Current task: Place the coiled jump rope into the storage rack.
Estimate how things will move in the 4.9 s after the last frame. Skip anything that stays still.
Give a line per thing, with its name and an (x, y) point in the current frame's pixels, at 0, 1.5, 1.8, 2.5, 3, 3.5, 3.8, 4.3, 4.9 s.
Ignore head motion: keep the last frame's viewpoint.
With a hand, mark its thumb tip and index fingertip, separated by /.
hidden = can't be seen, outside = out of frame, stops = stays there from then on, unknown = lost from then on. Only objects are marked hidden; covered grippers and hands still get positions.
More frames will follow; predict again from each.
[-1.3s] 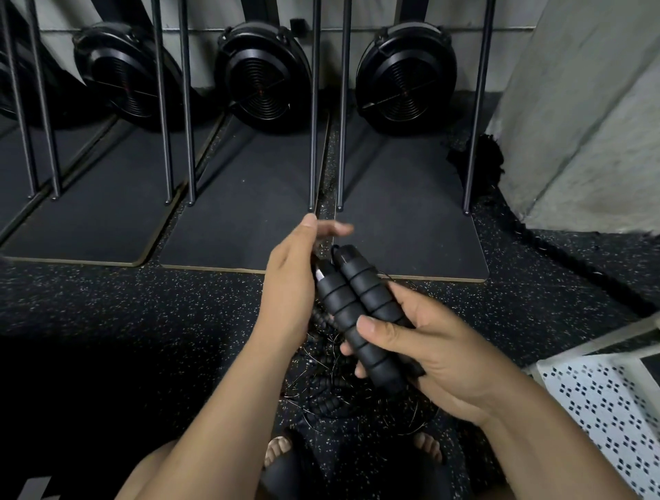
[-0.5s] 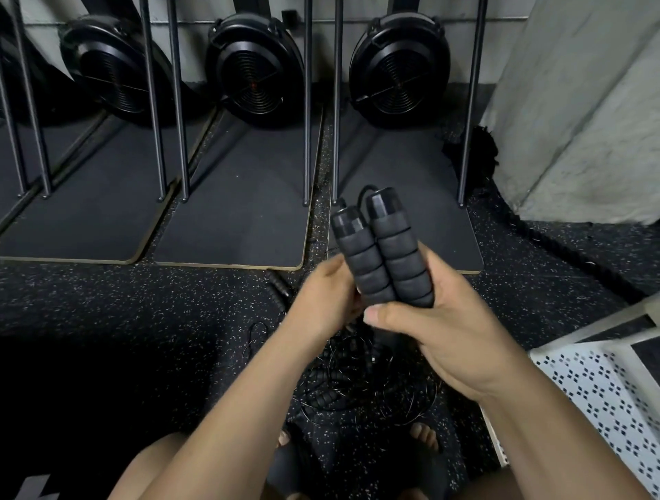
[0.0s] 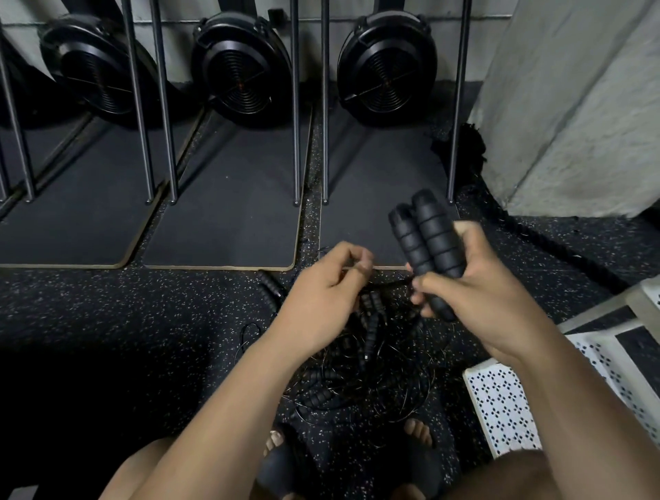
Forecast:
black jump rope with foam handles: (430, 250) (373, 377) (400, 270) (381, 333) (401, 256) (391, 290) (358, 375) (405, 242) (390, 309)
left hand: (365, 258)/(373, 265) (366, 262)/(366, 240) (351, 250)/(364, 253) (373, 272)/(370, 242) (357, 248)/(371, 249) (375, 279)/(374, 227) (368, 271)/(375, 258) (362, 248)/(384, 259) (379, 281)/(380, 262)
right hand: (420, 283)/(431, 237) (405, 418)/(370, 380) (401, 327)/(373, 283) (403, 376)/(392, 347) (403, 301)/(383, 265) (391, 326)/(399, 296) (390, 413)/(366, 358) (402, 286)/(397, 246) (389, 344)/(388, 303)

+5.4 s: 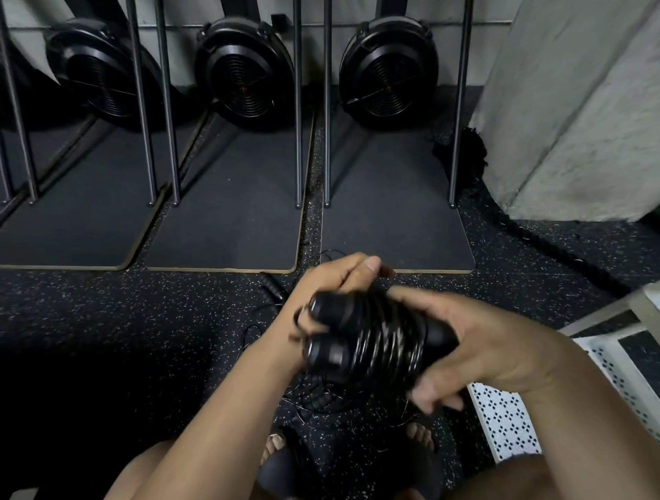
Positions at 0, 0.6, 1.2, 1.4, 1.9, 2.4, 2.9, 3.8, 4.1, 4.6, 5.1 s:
black jump rope with foam handles: (376, 340) (413, 252) (365, 363) (352, 395) (377, 246) (388, 279) (417, 247) (427, 232) (421, 230) (394, 243) (384, 261)
left hand: (374, 281)/(380, 287) (383, 295)/(381, 241) (398, 327)/(395, 267) (393, 313)/(396, 282) (361, 268)/(380, 264) (361, 302)/(387, 296) (371, 274)/(380, 288) (368, 287)/(382, 259) (367, 287)/(377, 249) (364, 284)/(372, 258) (341, 264)/(351, 234)
right hand: (414, 394)/(364, 322) (410, 275)/(425, 262) (389, 389)/(366, 347) (394, 415)/(360, 363) (396, 266)/(367, 263) (391, 334)/(381, 283) (403, 272)/(407, 244) (400, 251)/(426, 226) (393, 252)/(425, 229) (374, 270)/(408, 247) (370, 284)/(378, 250)

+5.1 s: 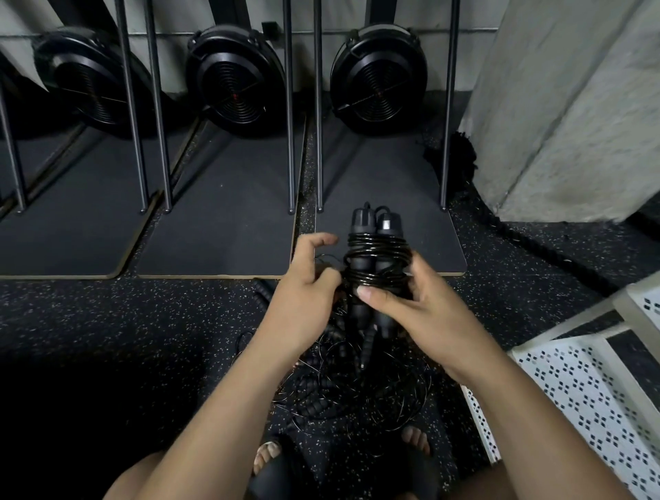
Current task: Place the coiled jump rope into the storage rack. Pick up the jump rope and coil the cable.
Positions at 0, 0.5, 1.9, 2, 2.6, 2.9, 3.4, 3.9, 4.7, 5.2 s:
black jump rope with foam handles: (375, 266) (362, 299) outside outside outside outside outside outside hidden hidden
black jump rope with foam handles: hidden hidden hidden hidden hidden hidden hidden hidden (379, 335) (366, 342)
left hand: (331, 270)/(341, 240) (334, 228)/(356, 259) unknown
right hand: (360, 290)/(368, 256) (355, 323)/(347, 288) unknown

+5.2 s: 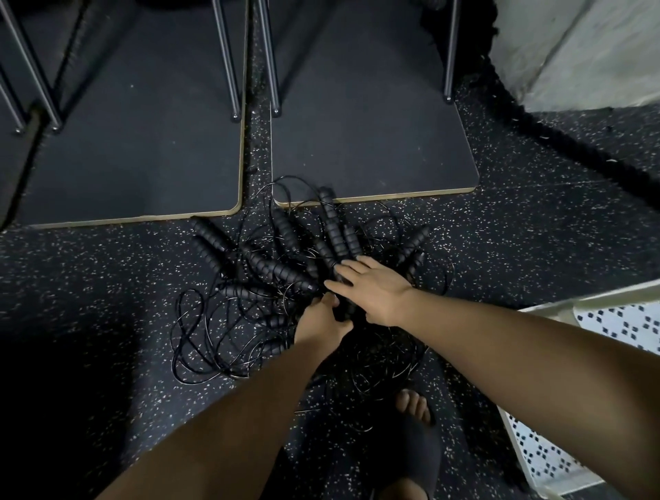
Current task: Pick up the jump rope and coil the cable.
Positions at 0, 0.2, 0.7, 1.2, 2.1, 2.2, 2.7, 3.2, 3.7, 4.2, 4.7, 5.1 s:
black jump rope with foam handles: (343, 296) (348, 295) (367, 289) (391, 196) (395, 61) (361, 68) hidden (378, 73) (352, 133) outside hidden (347, 59)
left hand: (349, 322)/(336, 303) (349, 320)/(349, 302) (349, 307)/(342, 301) (305, 226)/(303, 235) (242, 150)/(220, 207) (267, 162)/(261, 191) (265, 205)/(225, 265) (245, 149)/(246, 221) (231, 143)/(218, 203) (264, 186)/(248, 224) (264, 185)/(225, 244) (277, 181)/(269, 224)
right hand: (368, 311)/(327, 276) (360, 310)/(338, 273) (383, 291)/(385, 285) (390, 228)/(414, 225) (249, 93)/(249, 33) (220, 102)/(241, 108) unknown

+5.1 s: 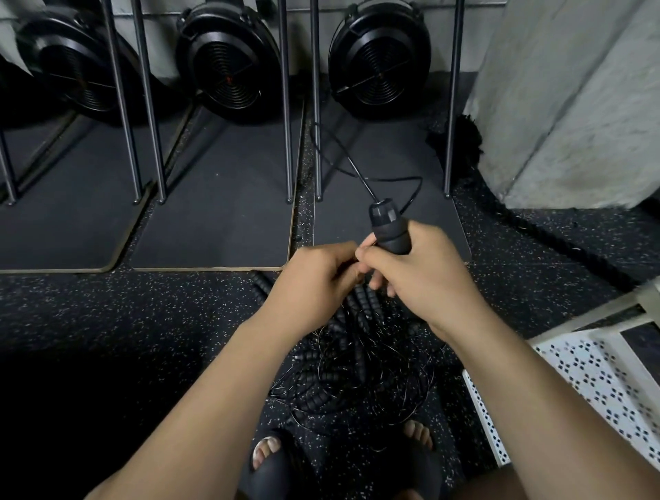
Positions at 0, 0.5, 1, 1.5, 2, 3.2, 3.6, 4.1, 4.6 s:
black jump rope with foam handles: (392, 235) (501, 208) (403, 246) (447, 231) (498, 208) (516, 204) (411, 247) (446, 228) (433, 241)
left hand: (365, 262)/(360, 276) (359, 256)/(341, 274) (366, 256)/(361, 268) (362, 254)/(353, 259) (353, 255)/(334, 277) (344, 248)/(337, 259) (370, 249)/(363, 256) (355, 255)/(346, 253) (370, 241)/(374, 238)
right hand: (366, 252)/(366, 251) (460, 177)/(471, 181) (363, 248)/(362, 242) (404, 213)/(413, 217) (462, 166)/(459, 162) (491, 161)/(495, 169) (371, 243)/(371, 236) (402, 214)/(406, 217) (389, 221)/(387, 215)

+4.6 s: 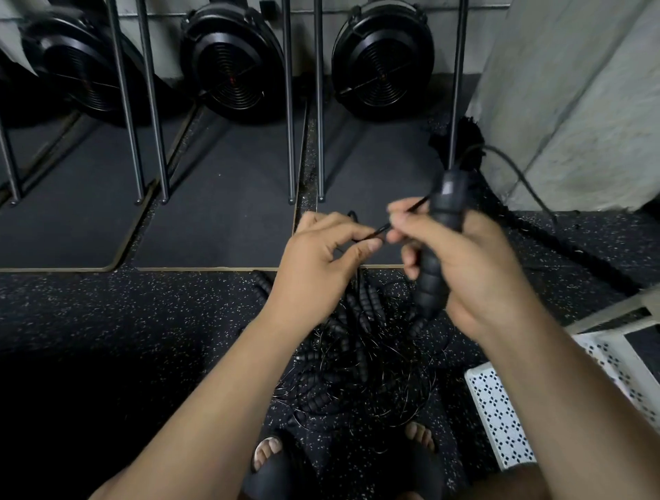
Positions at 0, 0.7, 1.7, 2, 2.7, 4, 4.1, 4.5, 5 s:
black jump rope with foam handles: (440, 242) (475, 227) (371, 275) (412, 264) (431, 269) (451, 248) (431, 271) (375, 268) (437, 246)
left hand: (376, 242)/(380, 238) (363, 259)/(360, 256) (318, 204)/(326, 214) (326, 214)/(326, 233) (361, 241)/(376, 252) (375, 273)/(385, 270) (360, 255)/(370, 254) (329, 225)/(338, 227) (357, 290)/(383, 278)
right hand: (396, 222)/(394, 216) (444, 193)/(436, 185) (345, 305)/(352, 301) (364, 259)/(370, 252) (393, 266)/(384, 254) (411, 234)/(402, 216) (396, 272)/(381, 253) (350, 294)/(350, 287) (394, 224)/(403, 225)

